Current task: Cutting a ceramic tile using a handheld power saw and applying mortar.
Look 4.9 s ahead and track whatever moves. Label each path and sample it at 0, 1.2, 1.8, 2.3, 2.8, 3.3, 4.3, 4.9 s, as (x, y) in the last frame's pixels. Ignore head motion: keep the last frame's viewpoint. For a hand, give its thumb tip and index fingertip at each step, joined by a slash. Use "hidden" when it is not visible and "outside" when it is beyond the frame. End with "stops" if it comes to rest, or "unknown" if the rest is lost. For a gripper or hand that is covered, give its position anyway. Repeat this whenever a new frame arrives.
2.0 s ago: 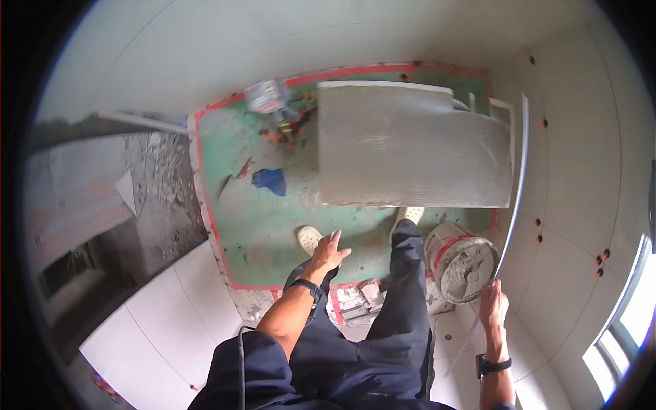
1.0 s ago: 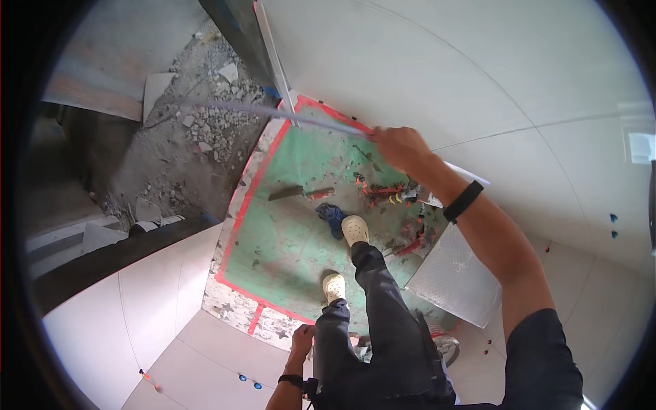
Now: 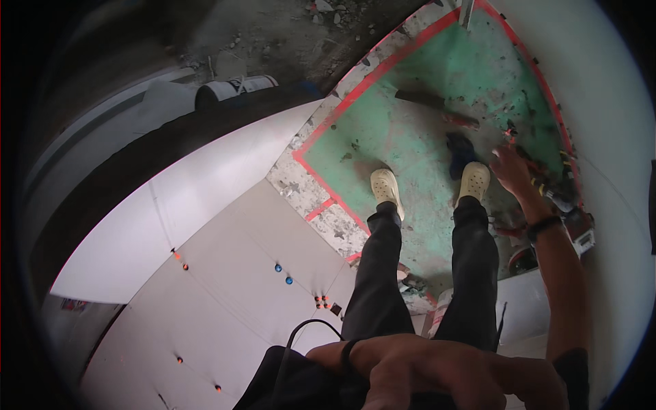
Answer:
steel trowel with red handle: (433, 105) (444, 330) (445, 347) (441, 327) (448, 310) (447, 337) (445, 355) (443, 325)
left hand: (337, 392)/outside (331, 275)/(335, 250) (425, 313)/(425, 303) (427, 318)/(424, 308) (455, 331)/(453, 322) (463, 317)/(462, 306) (439, 326)/(443, 297) (434, 324)/(442, 297)
right hand: (493, 162)/(496, 147) (412, 344)/(418, 344) (433, 353)/(432, 352) (434, 335)/(433, 334) (448, 323)/(447, 321) (443, 349)/(442, 348) (426, 366)/(427, 367) (442, 335)/(442, 335)

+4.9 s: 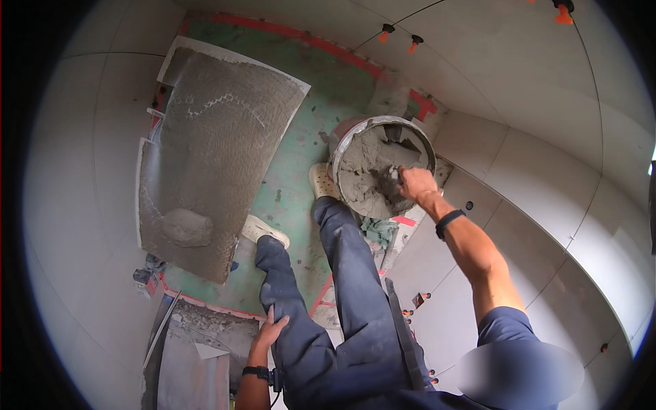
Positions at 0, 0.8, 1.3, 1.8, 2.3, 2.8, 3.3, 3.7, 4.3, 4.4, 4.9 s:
steel trowel with red handle: (395, 174) (374, 208) (246, 186) (427, 152) (383, 171) (396, 192) (253, 129) (326, 132) (397, 162) (393, 167) (395, 182)
left hand: (289, 318)/(270, 306) (286, 319)/(273, 307) (291, 320)/(284, 308) (262, 305)/(261, 296) (287, 290)/(284, 279) (284, 285)/(279, 272) (273, 300)/(273, 291) (268, 308)/(268, 299) (255, 295)/(254, 288) (256, 293)/(253, 285) (277, 292)/(272, 279)
right hand: (399, 189)/(405, 180) (376, 241)/(382, 235) (278, 242)/(285, 232) (460, 183)/(461, 180) (381, 187)/(389, 182) (409, 223)/(415, 218) (307, 137)/(305, 130) (386, 191)/(393, 180) (408, 181)/(413, 178) (400, 183)/(406, 178) (411, 207)/(419, 201)

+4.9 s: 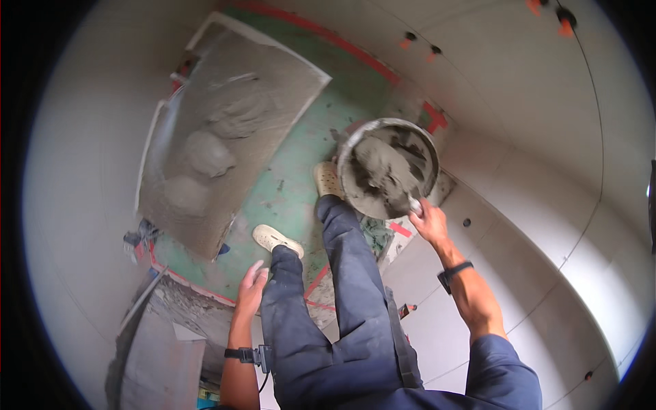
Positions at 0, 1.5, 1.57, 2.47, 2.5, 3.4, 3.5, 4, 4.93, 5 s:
steel trowel with red handle: (400, 187) (236, 125) (250, 109) (294, 105) (281, 120) (294, 135) (314, 108) (349, 107) (280, 201) (261, 196)
left hand: (265, 274)/(263, 261) (241, 291)/(243, 281) (243, 289)/(245, 279) (250, 295)/(252, 286) (251, 297)/(253, 289) (260, 293)/(261, 286) (264, 292)/(266, 285) (304, 267)/(304, 257) (317, 312)/(311, 301) (321, 313)/(315, 302)
right hand: (412, 213)/(420, 210) (266, 160)/(274, 143) (271, 133)/(290, 124) (310, 126)/(320, 139) (306, 133)/(311, 153) (322, 163)/(340, 158) (332, 149)/(348, 144) (372, 141)/(380, 144) (307, 200)/(312, 185) (293, 202)/(300, 188)

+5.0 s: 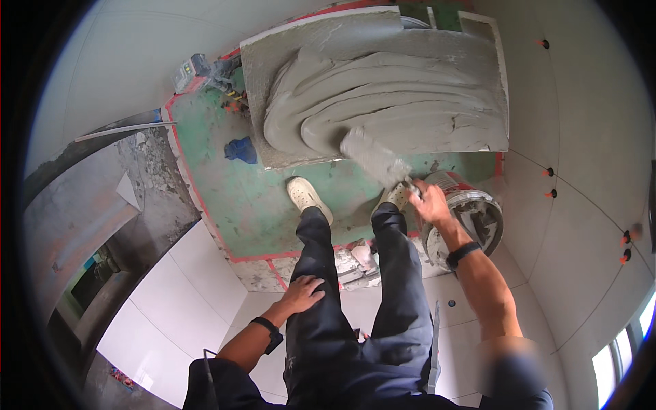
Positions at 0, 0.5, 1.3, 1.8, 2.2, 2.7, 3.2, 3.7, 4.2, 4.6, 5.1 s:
steel trowel with red handle: (377, 160) (328, 173) (276, 148) (363, 127) (330, 106) (339, 65) (377, 102) (430, 143) (475, 130) (472, 119) (512, 98)
left hand: (323, 295)/(321, 280) (318, 287)/(317, 279) (324, 285)/(324, 278) (313, 284)/(314, 279) (311, 283)/(312, 279) (303, 269)/(305, 261) (277, 249)/(277, 245) (337, 203)/(340, 197) (310, 215)/(312, 213) (340, 203)/(343, 199) (336, 201)/(338, 200)
right hand: (406, 192)/(412, 186) (352, 203)/(361, 198) (293, 162)/(310, 152) (384, 161)/(398, 156) (341, 132)/(336, 147) (358, 105)/(374, 103) (408, 128)/(417, 129) (458, 161)/(466, 157) (494, 158)/(500, 152) (493, 149)/(495, 151) (521, 127)/(519, 131)

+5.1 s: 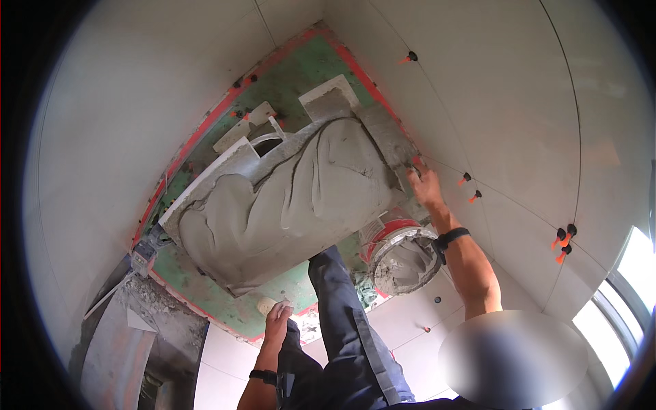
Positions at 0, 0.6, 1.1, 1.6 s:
steel trowel with red handle: (392, 141) (397, 138) (414, 191) (372, 126)
right hand: (408, 171)/(411, 169) (418, 171)/(419, 166) (431, 219)/(433, 218) (413, 137)/(416, 128)

